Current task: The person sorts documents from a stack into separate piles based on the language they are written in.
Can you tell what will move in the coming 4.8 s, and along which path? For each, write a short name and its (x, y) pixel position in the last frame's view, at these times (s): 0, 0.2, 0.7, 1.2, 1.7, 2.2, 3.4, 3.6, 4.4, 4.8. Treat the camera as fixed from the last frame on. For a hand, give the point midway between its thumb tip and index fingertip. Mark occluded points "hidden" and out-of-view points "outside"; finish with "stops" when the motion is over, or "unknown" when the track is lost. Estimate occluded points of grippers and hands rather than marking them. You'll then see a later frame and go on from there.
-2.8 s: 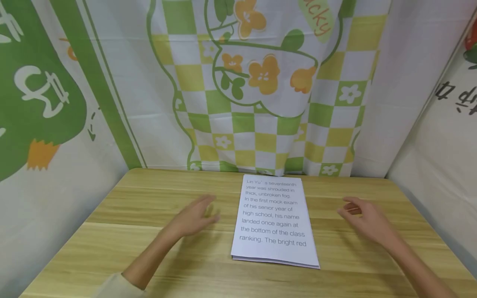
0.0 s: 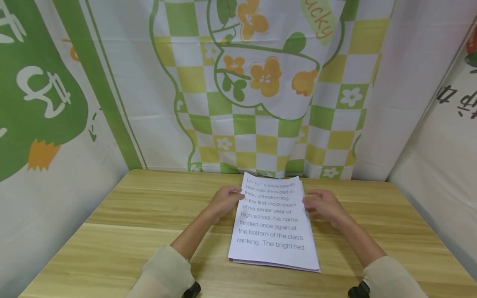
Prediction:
white sheet with English text: (273, 218) (273, 218) (273, 219) (271, 219) (267, 218) (254, 213) (212, 209) (207, 209) (195, 212) (192, 213)
left hand: (237, 192) (236, 191) (235, 194) (235, 194) (229, 192) (217, 187) (178, 188) (173, 188) (162, 191) (164, 193)
right hand: (298, 196) (297, 195) (294, 197) (293, 197) (291, 193) (278, 187) (242, 189) (238, 190) (225, 197) (223, 198)

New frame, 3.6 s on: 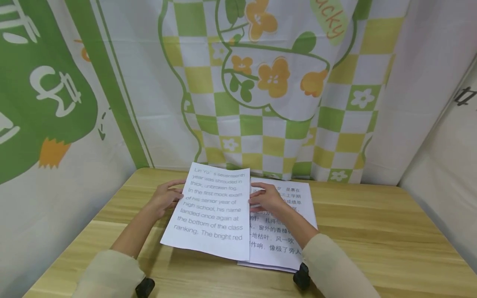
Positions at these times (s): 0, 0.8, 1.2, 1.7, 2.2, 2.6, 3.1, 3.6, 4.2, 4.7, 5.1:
white sheet with English text: (212, 209) (200, 212) stops
left hand: (179, 188) (168, 190) (170, 192) (171, 191) (167, 191) (173, 186) (200, 189) (219, 193) (229, 197) (236, 198) (238, 200)
right hand: (244, 192) (231, 198) (229, 199) (229, 199) (229, 198) (236, 194) (267, 191) (284, 195) (300, 197) (309, 200) (308, 203)

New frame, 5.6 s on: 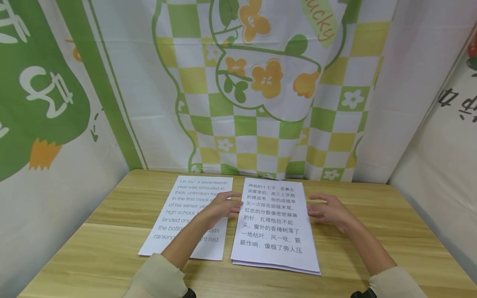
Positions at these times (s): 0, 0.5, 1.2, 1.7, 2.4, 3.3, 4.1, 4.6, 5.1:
white sheet with Chinese text: (275, 221) (275, 221) (275, 220) (274, 220) (277, 220) (276, 219) (299, 219) (318, 221) (333, 224)
left hand: (236, 198) (237, 198) (236, 196) (235, 195) (240, 197) (239, 196) (260, 193) (273, 196) (287, 199)
right hand: (301, 202) (300, 201) (301, 200) (300, 199) (298, 200) (297, 201) (318, 196) (334, 196) (347, 197)

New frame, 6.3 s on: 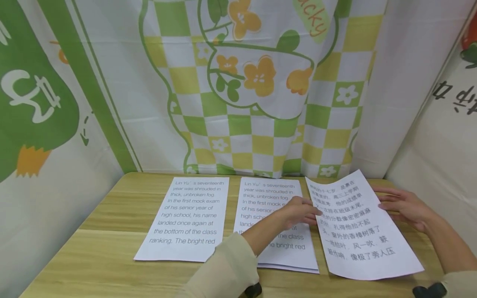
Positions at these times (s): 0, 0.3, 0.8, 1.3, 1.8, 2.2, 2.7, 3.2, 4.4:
left hand: (309, 208) (313, 211) (312, 210) (312, 209) (312, 210) (312, 210) (305, 206) (277, 204) (231, 197)

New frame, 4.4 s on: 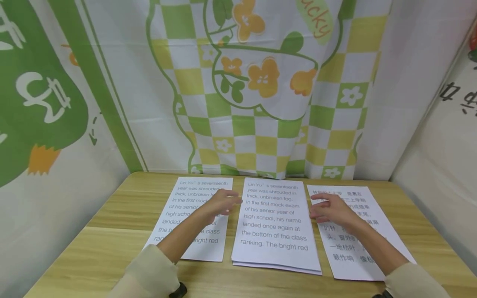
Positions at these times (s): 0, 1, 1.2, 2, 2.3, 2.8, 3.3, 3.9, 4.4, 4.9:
white sheet with English text: (276, 221) (276, 221) (275, 220) (276, 222) (277, 221) (277, 220) (277, 220) (271, 213) (262, 206) (247, 205)
left hand: (234, 197) (235, 200) (234, 200) (236, 198) (237, 199) (240, 202) (238, 201) (231, 195) (223, 190) (210, 187)
right hand: (302, 203) (302, 204) (302, 204) (302, 201) (302, 203) (299, 205) (298, 202) (294, 194) (286, 188) (274, 187)

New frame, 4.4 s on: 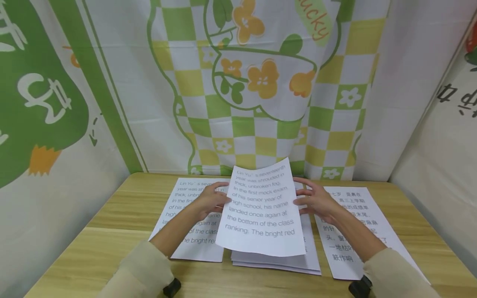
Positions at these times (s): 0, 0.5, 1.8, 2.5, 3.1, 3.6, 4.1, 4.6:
white sheet with English text: (262, 207) (247, 205) (209, 214) (198, 216) (195, 218) stops
left hand: (223, 191) (210, 188) (175, 195) (164, 197) (161, 200) (161, 203) (160, 203) (176, 197)
right hand: (285, 189) (274, 188) (238, 198) (228, 203) (224, 204) (224, 205) (224, 205) (231, 205)

